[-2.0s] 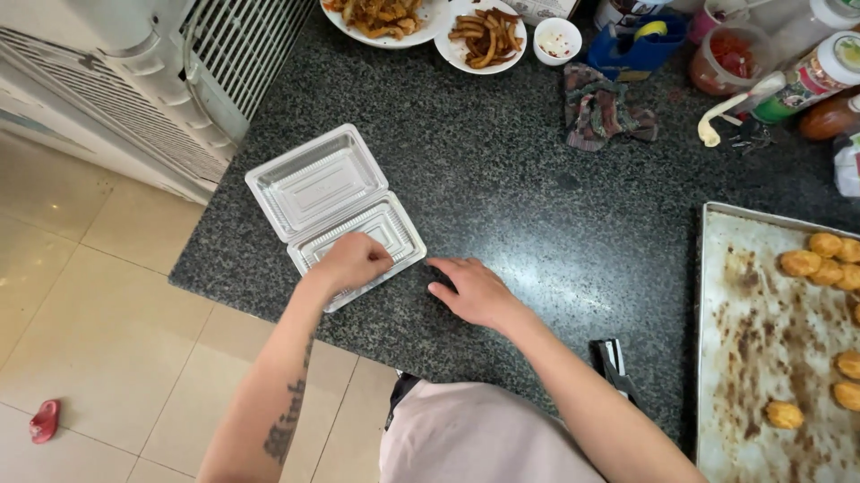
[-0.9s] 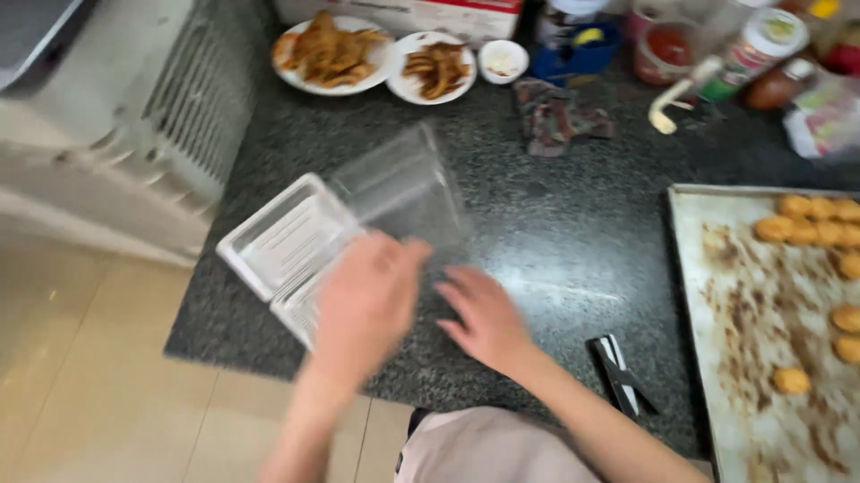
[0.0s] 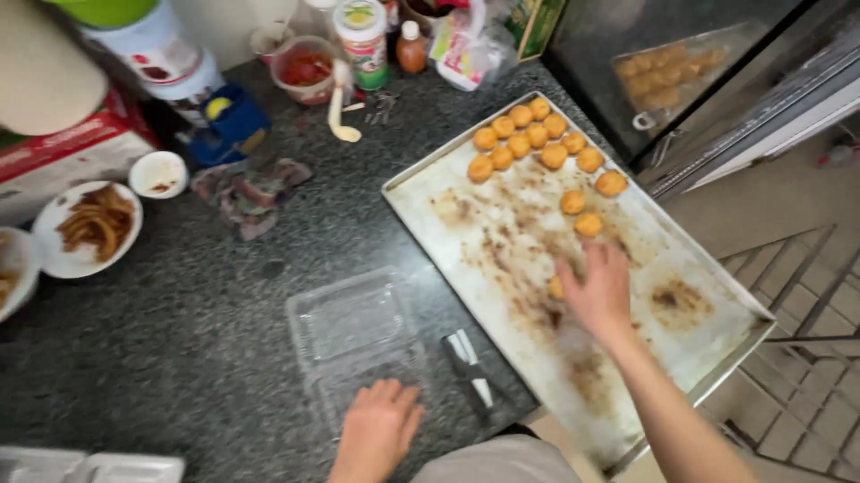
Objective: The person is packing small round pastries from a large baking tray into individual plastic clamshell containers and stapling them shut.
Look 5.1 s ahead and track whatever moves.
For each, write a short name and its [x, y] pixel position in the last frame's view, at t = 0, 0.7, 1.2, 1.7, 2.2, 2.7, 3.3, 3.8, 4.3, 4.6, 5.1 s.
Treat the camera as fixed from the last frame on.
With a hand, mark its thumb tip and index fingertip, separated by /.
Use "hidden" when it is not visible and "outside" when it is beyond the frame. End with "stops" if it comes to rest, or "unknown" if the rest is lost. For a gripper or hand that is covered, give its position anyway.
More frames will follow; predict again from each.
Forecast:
small round golden pastry: [480, 169] [480, 169] [503, 160] [468, 197] [323, 303] [331, 344] [336, 339] stops
small round golden pastry: [501, 157] [501, 157] [502, 171] [503, 185] [377, 279] [358, 335] stops
small round golden pastry: [558, 286] [558, 286] [558, 286] [558, 286] [558, 286] [558, 286] [558, 286] [561, 283] [544, 290] [363, 312] [326, 314]
small round golden pastry: [572, 203] [572, 203] [572, 203] [572, 203] [572, 203] [572, 203] [572, 203] [572, 200] [539, 205] [413, 291] [384, 319]
left hand: [422, 411]/[418, 393] [487, 174]/[480, 154] [501, 173]/[500, 146] [475, 203]/[470, 180] [335, 309]/[320, 274] [338, 353]/[333, 334] [402, 293]/[399, 277] [551, 295]/[558, 269] [550, 300]/[546, 280] [372, 317]/[358, 298] [331, 324]/[315, 309]
right hand: [561, 263]/[582, 240] [571, 182]/[583, 165] [512, 165]/[504, 136] [499, 194]/[501, 178] [369, 285]/[369, 264] [351, 351]/[347, 321] [455, 266]/[465, 242] [564, 217]/[570, 185] [533, 212]/[544, 190] [411, 305]/[404, 275] [381, 331]/[380, 309]

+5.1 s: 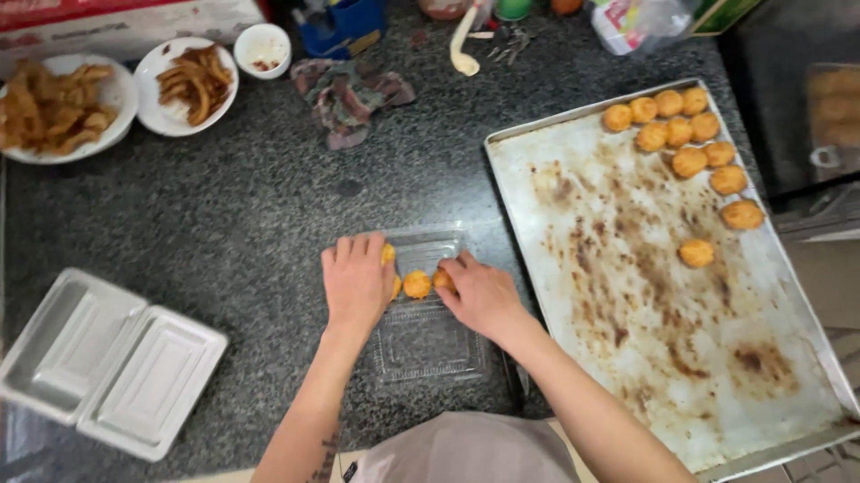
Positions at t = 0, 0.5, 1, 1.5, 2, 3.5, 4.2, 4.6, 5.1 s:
small round golden pastry: [652, 137] [652, 137] [660, 137] [631, 168] [406, 236] [410, 251] stops
small round golden pastry: [689, 162] [689, 162] [693, 159] [655, 196] [582, 232] [625, 216] [515, 254] [469, 264] [466, 254]
small round golden pastry: [617, 118] [617, 118] [617, 118] [617, 118] [617, 118] [600, 144] [499, 247] [448, 263] [444, 251]
left hand: [390, 266]/[380, 246] [479, 206]/[475, 193] [659, 144]/[672, 113] [640, 175]/[645, 142] [415, 243]/[396, 218] [598, 155]/[605, 132] [502, 262]/[499, 228] [445, 280]/[445, 244] [441, 266]/[442, 234]
right hand: [438, 292]/[441, 268] [596, 189]/[610, 172] [702, 168]/[710, 134] [652, 191]/[665, 185] [574, 236]/[586, 215] [629, 219]/[636, 204] [513, 267]/[519, 235] [468, 278]/[469, 247] [463, 268]/[466, 236]

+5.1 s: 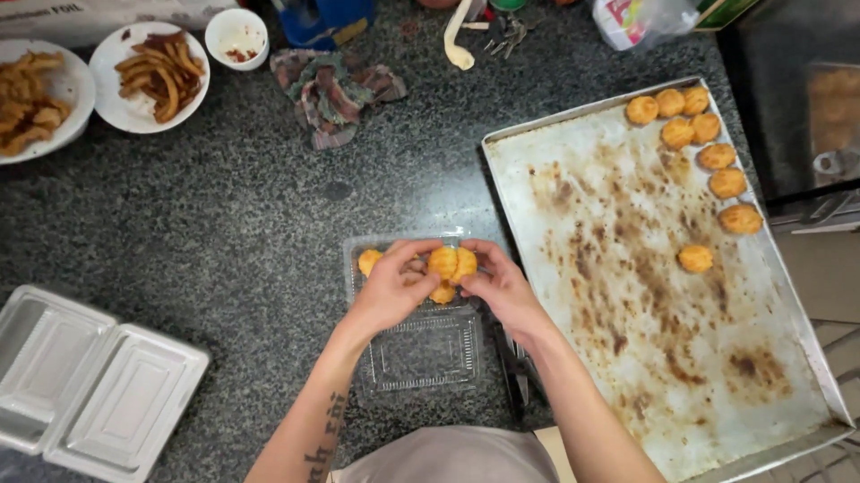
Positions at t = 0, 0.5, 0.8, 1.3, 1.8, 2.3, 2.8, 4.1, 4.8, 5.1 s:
clear plastic clamshell container: [418, 310] [418, 310] [418, 310] [418, 310] [404, 326] [334, 422] [362, 403] [412, 428] [406, 394] [414, 388]
black and silver stapler: [515, 372] [515, 372] [515, 372] [515, 372] [513, 357] [486, 446] [475, 478] [444, 475] outside outside
small round golden pastry: [392, 290] [392, 290] [392, 290] [392, 290] [371, 302] [335, 396] [353, 374] hidden [393, 370] [389, 366]
small round golden pastry: [412, 291] [412, 291] [412, 291] [412, 291] [405, 299] [335, 409] hidden hidden [390, 381] [394, 380]
small round golden pastry: [370, 262] [370, 262] [370, 262] [370, 262] [375, 262] [384, 371] [392, 360] [444, 401] [428, 347] [425, 340]
small round golden pastry: [442, 291] [442, 291] [442, 291] [442, 291] [436, 304] [325, 445] hidden hidden [382, 413] [396, 412]
small round golden pastry: [398, 250] [398, 250] [398, 250] [398, 250] [404, 269] [372, 407] [380, 388] [420, 422] [422, 380] [427, 374]
small round golden pastry: [464, 263] [454, 252] [446, 256] [447, 258] [449, 280] [350, 471] hidden hidden [409, 433] [427, 428]
small round golden pastry: [442, 262] [432, 256] [425, 258] [424, 262] [427, 281] [353, 459] hidden hidden [412, 423] [424, 416]
left hand: [439, 278]/[439, 243] [425, 273]/[431, 219] [415, 276]/[424, 228] [425, 350]/[429, 342] [396, 425]/[411, 420] [251, 439]/[220, 401] [370, 424]/[366, 380] [416, 455]/[430, 413] [375, 420]/[354, 369] [376, 463]/[376, 453]
right hand: [461, 278]/[464, 243] [460, 272]/[452, 231] [454, 276]/[447, 248] [502, 307]/[511, 289] [502, 381]/[530, 361] [506, 427]/[467, 419] [501, 459]/[455, 469] [451, 477]/outside outside outside

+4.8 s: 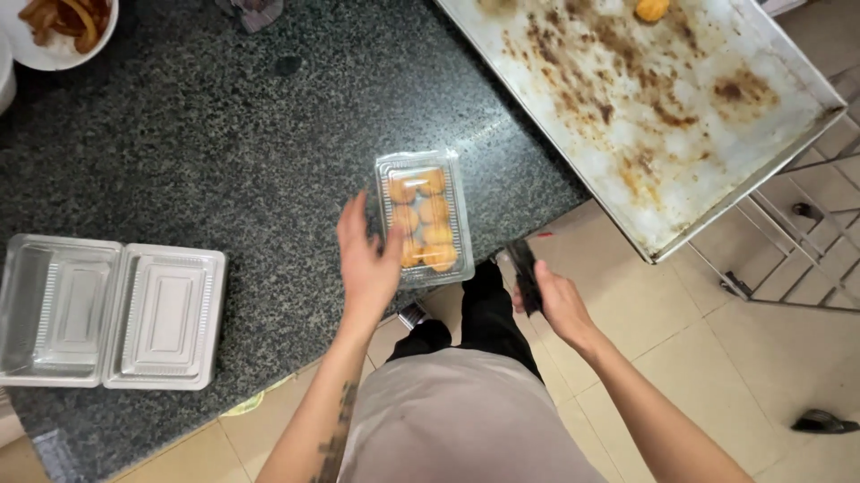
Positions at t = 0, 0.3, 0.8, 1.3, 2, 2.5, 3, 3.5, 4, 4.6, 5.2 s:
clear plastic clamshell container: [423, 219] [430, 223] [435, 207] [434, 204] [433, 205] [387, 255] [376, 265] [375, 268] [375, 268] [365, 265] [375, 255]
black and silver stapler: [524, 276] [525, 290] [503, 292] [477, 284] [497, 287] [515, 282] [494, 287] [470, 286] [469, 283] [494, 263] [483, 202]
small round golden pastry: [400, 189] [396, 199] [394, 199] [389, 199] [397, 192] [418, 234] hidden hidden hidden [390, 275] [389, 281]
small round golden pastry: [404, 219] [410, 227] [418, 219] [417, 218] [415, 214] [386, 237] hidden hidden hidden hidden [384, 243]
small round golden pastry: [430, 181] [426, 182] [419, 174] [417, 171] [422, 169] [428, 261] [414, 285] [404, 297] [404, 297] [391, 295] [401, 287]
small round golden pastry: [408, 251] [423, 256] [439, 243] [440, 239] [434, 241] [355, 245] [351, 241] [358, 237] [358, 237] [359, 229] [360, 223]
small round golden pastry: [434, 209] [438, 209] [438, 194] [436, 192] [439, 191] [398, 267] [386, 281] hidden hidden hidden [374, 271]
small round golden pastry: [439, 255] [455, 252] [469, 227] [467, 225] [464, 229] [350, 276] [334, 268] [335, 264] [335, 263] [335, 254] [335, 245]
small round golden pastry: [437, 235] [447, 233] [455, 213] [453, 211] [454, 212] [373, 272] hidden hidden hidden hidden [352, 258]
left hand: [399, 232]/[363, 195] [417, 285]/[416, 285] [453, 275]/[451, 281] [450, 271]/[454, 280] [442, 274]/[442, 282] [348, 222]/[346, 209] [444, 235]/[444, 239] [448, 253]/[443, 260] [448, 254]/[443, 261] [389, 231]/[391, 209] [359, 289]/[356, 294]
right hand: [535, 258]/[514, 304] [541, 270]/[514, 312] [514, 281]/[508, 322] [489, 277]/[493, 316] [513, 280]/[504, 319] [531, 263]/[510, 312] [506, 275]/[502, 315] [477, 278]/[489, 304] [472, 276]/[488, 304] [490, 268]/[498, 272] [410, 235]/[419, 218]

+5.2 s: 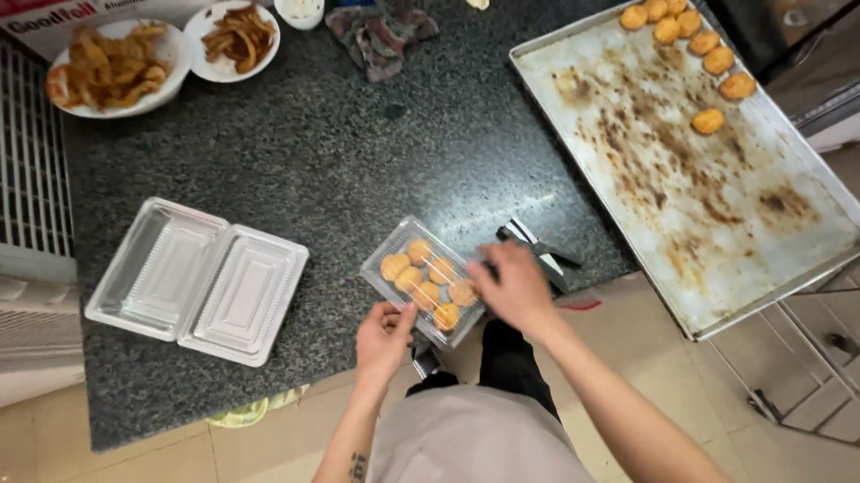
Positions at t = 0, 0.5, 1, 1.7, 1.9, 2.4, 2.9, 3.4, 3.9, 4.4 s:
clear plastic clamshell container: [427, 282] [486, 300] outside outside outside outside outside outside outside outside
small round golden pastry: [462, 291] [516, 328] outside outside outside outside outside outside outside outside
small round golden pastry: [441, 271] [505, 294] outside outside outside outside outside outside outside hidden
small round golden pastry: [446, 315] [489, 344] outside outside outside outside outside outside outside outside
small round golden pastry: [419, 251] [489, 259] outside outside outside outside outside outside outside outside
small round golden pastry: [426, 295] [478, 312] outside outside outside outside outside outside outside hidden
small round golden pastry: [394, 266] [458, 264] outside outside outside outside outside outside outside hidden
small round golden pastry: [408, 279] [467, 286] outside outside outside outside outside outside outside hidden
left hand: [412, 306]/[404, 313] [460, 321]/[449, 326] outside/[829, 469] outside outside outside outside outside outside outside
right hand: [471, 266]/[480, 254] [520, 317]/[530, 298] outside outside outside outside outside outside outside outside

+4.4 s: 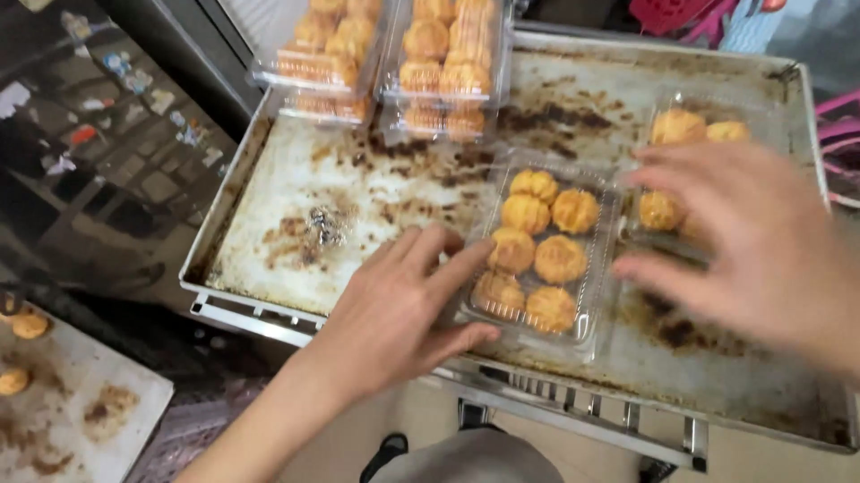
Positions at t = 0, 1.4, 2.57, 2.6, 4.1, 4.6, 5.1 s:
clear plastic clamshell container: [701, 168] [701, 168] [709, 152] [682, 161] [600, 79] [585, 62] [568, 81]
small round golden pastry: [677, 130] [677, 130] [682, 84] [656, 93] [577, 32] [560, 22] [537, 45]
small round golden pastry: hidden [660, 173] [666, 139] [638, 152] [571, 74] [554, 63] [536, 83]
small round golden pastry: [727, 134] [727, 134] [754, 105] [727, 111] [630, 32] [610, 20] [585, 47]
small round golden pastry: [660, 209] [660, 209] [647, 190] [620, 202] [566, 113] [554, 100] [539, 121]
small round golden pastry: hidden [705, 178] [740, 146] [713, 155] [624, 68] [606, 55] [587, 79]
small round golden pastry: hidden [709, 230] [723, 221] [696, 232] [618, 120] [604, 104] [593, 125]
small round golden pastry: hidden [707, 204] [730, 181] [703, 193] [619, 95] [605, 80] [589, 103]
clear clamshell box of pastries: [537, 251] [534, 258] [534, 258] [534, 258] [578, 147] [563, 135] [563, 135]
left hand: [500, 336]/[491, 246] [458, 325]/[447, 287] [476, 293]/[489, 257] [474, 271]/[492, 240] [555, 165]/[513, 142] [429, 262]/[423, 220] [309, 423]/[331, 374]
right hand: [616, 272]/[621, 178] [651, 224]/[677, 143] [790, 150]/[777, 160] [765, 158]/[745, 163] [650, 61]/[629, 92] [657, 19]/[655, 64] [579, 189]/[578, 189]

